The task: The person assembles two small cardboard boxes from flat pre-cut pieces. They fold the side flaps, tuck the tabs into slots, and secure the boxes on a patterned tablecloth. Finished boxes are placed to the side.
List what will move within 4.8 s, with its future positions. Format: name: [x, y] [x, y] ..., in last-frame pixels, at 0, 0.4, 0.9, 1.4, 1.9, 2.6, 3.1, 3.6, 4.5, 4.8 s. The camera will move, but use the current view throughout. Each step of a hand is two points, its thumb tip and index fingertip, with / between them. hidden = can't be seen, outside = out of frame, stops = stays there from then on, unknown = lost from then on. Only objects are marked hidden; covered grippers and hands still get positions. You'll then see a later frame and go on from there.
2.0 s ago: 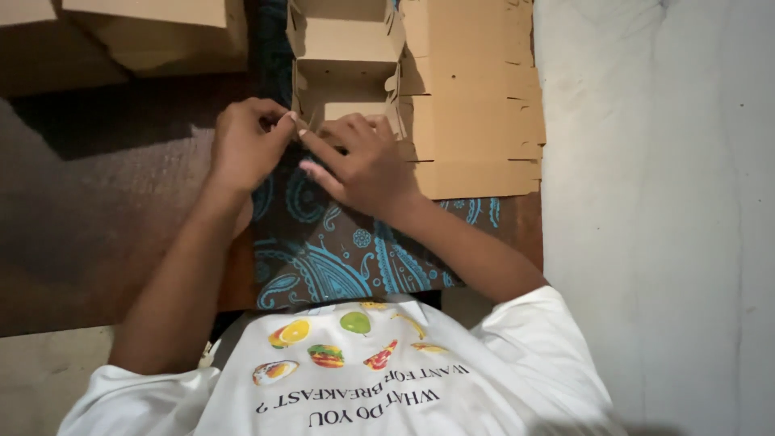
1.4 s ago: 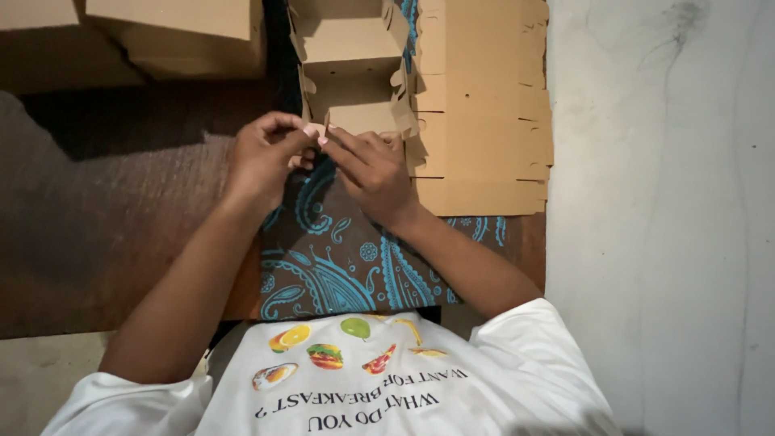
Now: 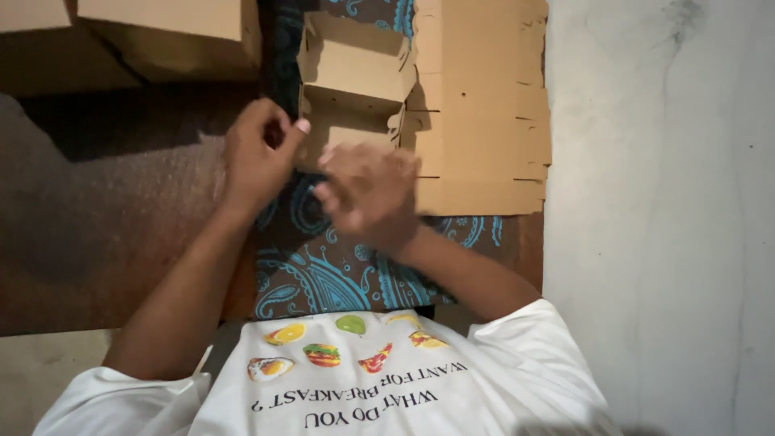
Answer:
small brown cardboard box: [354, 97] [364, 90] [357, 118] [348, 113] [345, 114] [375, 73] hidden hidden hidden hidden
left hand: [304, 124]/[283, 132] [310, 61]/[306, 65] [292, 116]/[302, 64] [292, 153]/[307, 107] [311, 165]/[310, 112] [315, 152]/[302, 85] [336, 176]/[339, 165] [342, 211]/[343, 206] [285, 220]/[272, 216] [266, 224]/[247, 220]
right hand: [317, 185]/[325, 160] [415, 64]/[436, 31] [428, 138]/[413, 87] [397, 156]/[386, 133] [386, 163]/[389, 142] [428, 115]/[428, 90] outside unknown

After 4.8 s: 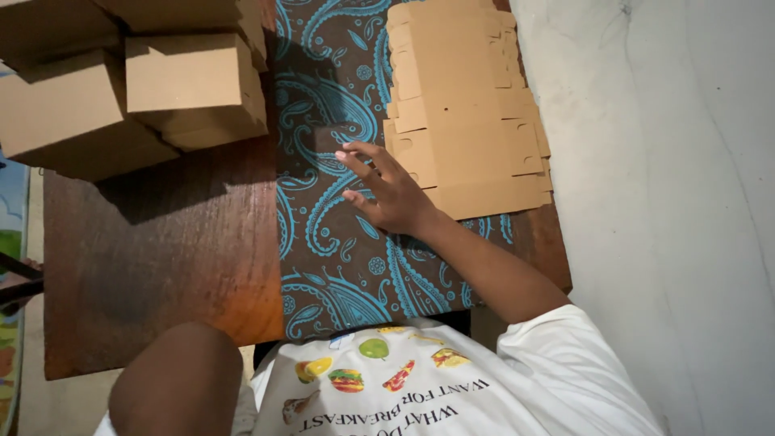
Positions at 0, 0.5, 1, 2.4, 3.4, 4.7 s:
left hand: [281, 258]/[266, 257] [306, 271]/[270, 273] [329, 292]/[273, 296] [365, 172]/[365, 177] [363, 172]/[361, 180] [409, 244]/[423, 211]
right hand: [342, 192]/[334, 154] [341, 191]/[335, 152] [357, 176]/[355, 137] [404, 187]/[411, 183] [446, 226]/[410, 175] [528, 145]/[525, 151]

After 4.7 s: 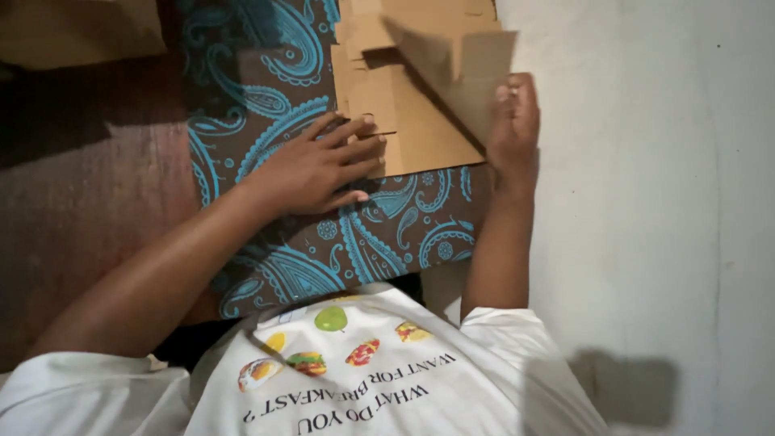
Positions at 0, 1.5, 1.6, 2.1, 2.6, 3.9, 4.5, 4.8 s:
flat pre-cut cardboard box blank: [442, 55] [330, 124] [330, 122] [320, 122] [322, 133] [315, 105] [313, 109] [313, 121]
left hand: [366, 202]/[382, 164] [267, 45]/[259, 22] [274, 34]/[284, 26] outside [262, 7]/outside [262, 15]/outside outside [255, 1]/outside
right hand: [505, 91]/[499, 97] [465, 97]/[461, 63] [430, 41]/[434, 12] outside outside [352, 7]/outside [342, 7]/outside [346, 6]/outside

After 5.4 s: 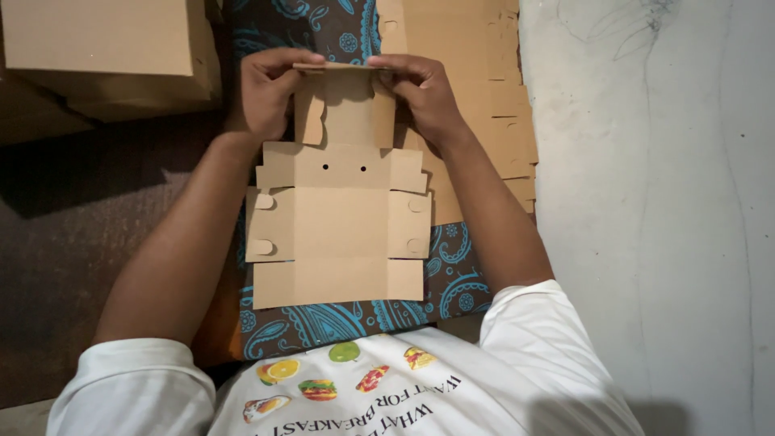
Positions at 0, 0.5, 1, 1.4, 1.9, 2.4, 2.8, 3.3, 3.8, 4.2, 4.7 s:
flat pre-cut cardboard box blank: [344, 178] [361, 174] [366, 173] [355, 165] [345, 152] [355, 164] [358, 156] [356, 123] [352, 121] [351, 122] [364, 97]
left hand: [306, 68]/[320, 58] [311, 76]/[324, 65] [306, 77]/[333, 72] [317, 81]/[317, 40] [312, 75]/[325, 73] [310, 68]/[318, 82] [300, 59]/[322, 70] [328, 104]/[337, 103] [323, 90]/[313, 105] [318, 80]/[296, 103] [290, 94]/[316, 86]
right hand: [383, 76]/[368, 63] [399, 82]/[379, 66] [388, 75]/[381, 62] [388, 77]/[381, 67] [386, 105]/[373, 44] [388, 78]/[376, 58] [394, 67]/[386, 48] [425, 44]/[425, 12] [384, 81]/[384, 28] [372, 112]/[374, 23] [390, 77]/[415, 3]

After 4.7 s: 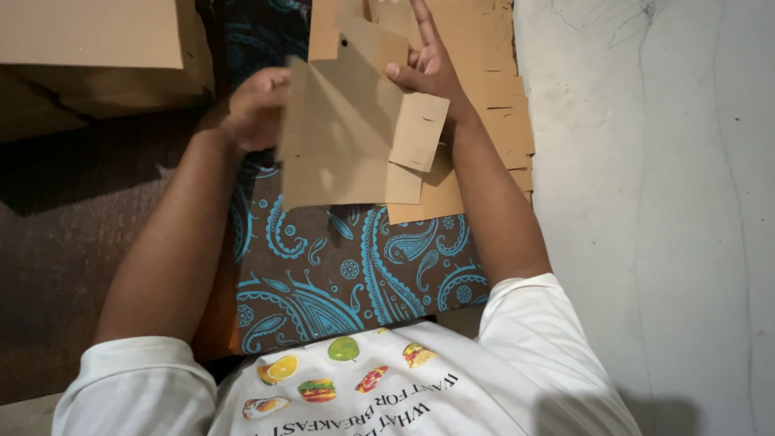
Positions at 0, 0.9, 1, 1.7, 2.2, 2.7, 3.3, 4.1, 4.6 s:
flat pre-cut cardboard box blank: [358, 91] [350, 108] [350, 105] [348, 78] [353, 65] [351, 38] [339, 31] [339, 69] [339, 74]
left hand: [284, 88]/[310, 80] [314, 125]/[290, 107] [313, 125]/[298, 116] [302, 116]/[306, 105] [315, 141]/[314, 98] [332, 137]/[325, 120] [315, 125]/[320, 114] [306, 142]/[314, 132] [311, 129]/[320, 120]
right hand: [384, 69]/outside [382, 108]/[402, 102] [379, 110]/[394, 102] [398, 116]/[396, 104] [392, 135]/[391, 109] [385, 123]/[391, 106] [376, 140]/[375, 119] [389, 128]/[386, 128] [377, 133]/[371, 112]

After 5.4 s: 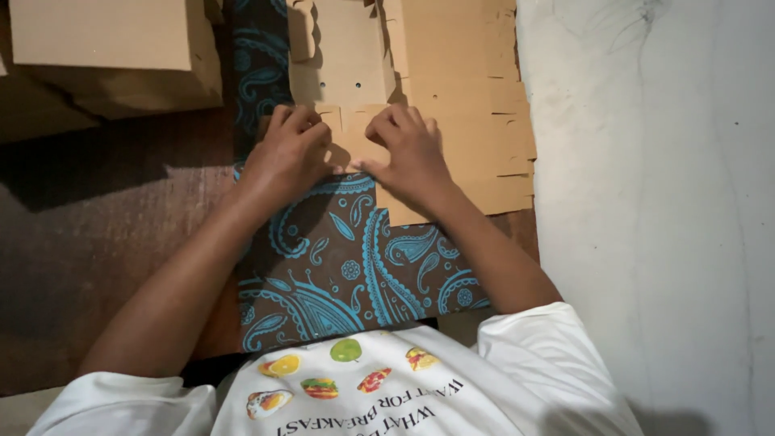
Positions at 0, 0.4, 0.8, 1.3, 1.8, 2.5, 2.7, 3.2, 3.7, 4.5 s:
flat pre-cut cardboard box blank: [344, 87] [343, 88] [341, 86] [344, 89] [341, 85] [338, 89] [343, 99] [333, 108] [334, 104] [333, 102]
left hand: [334, 166]/[323, 148] [315, 173]/[317, 147] [310, 165]/[306, 138] [323, 183]/[316, 129] [300, 153]/[320, 126] [305, 154]/[321, 136] [301, 134]/[311, 125] [294, 116]/[283, 119] [311, 119]/[302, 111] [325, 98]/[307, 70]
right hand: [360, 169]/[371, 142] [381, 172]/[372, 136] [380, 164]/[382, 140] [372, 181]/[362, 123] [386, 158]/[360, 129] [403, 156]/[381, 116] [385, 136]/[388, 123] [379, 129]/[389, 135] [373, 127]/[368, 110] [354, 90]/[360, 77]

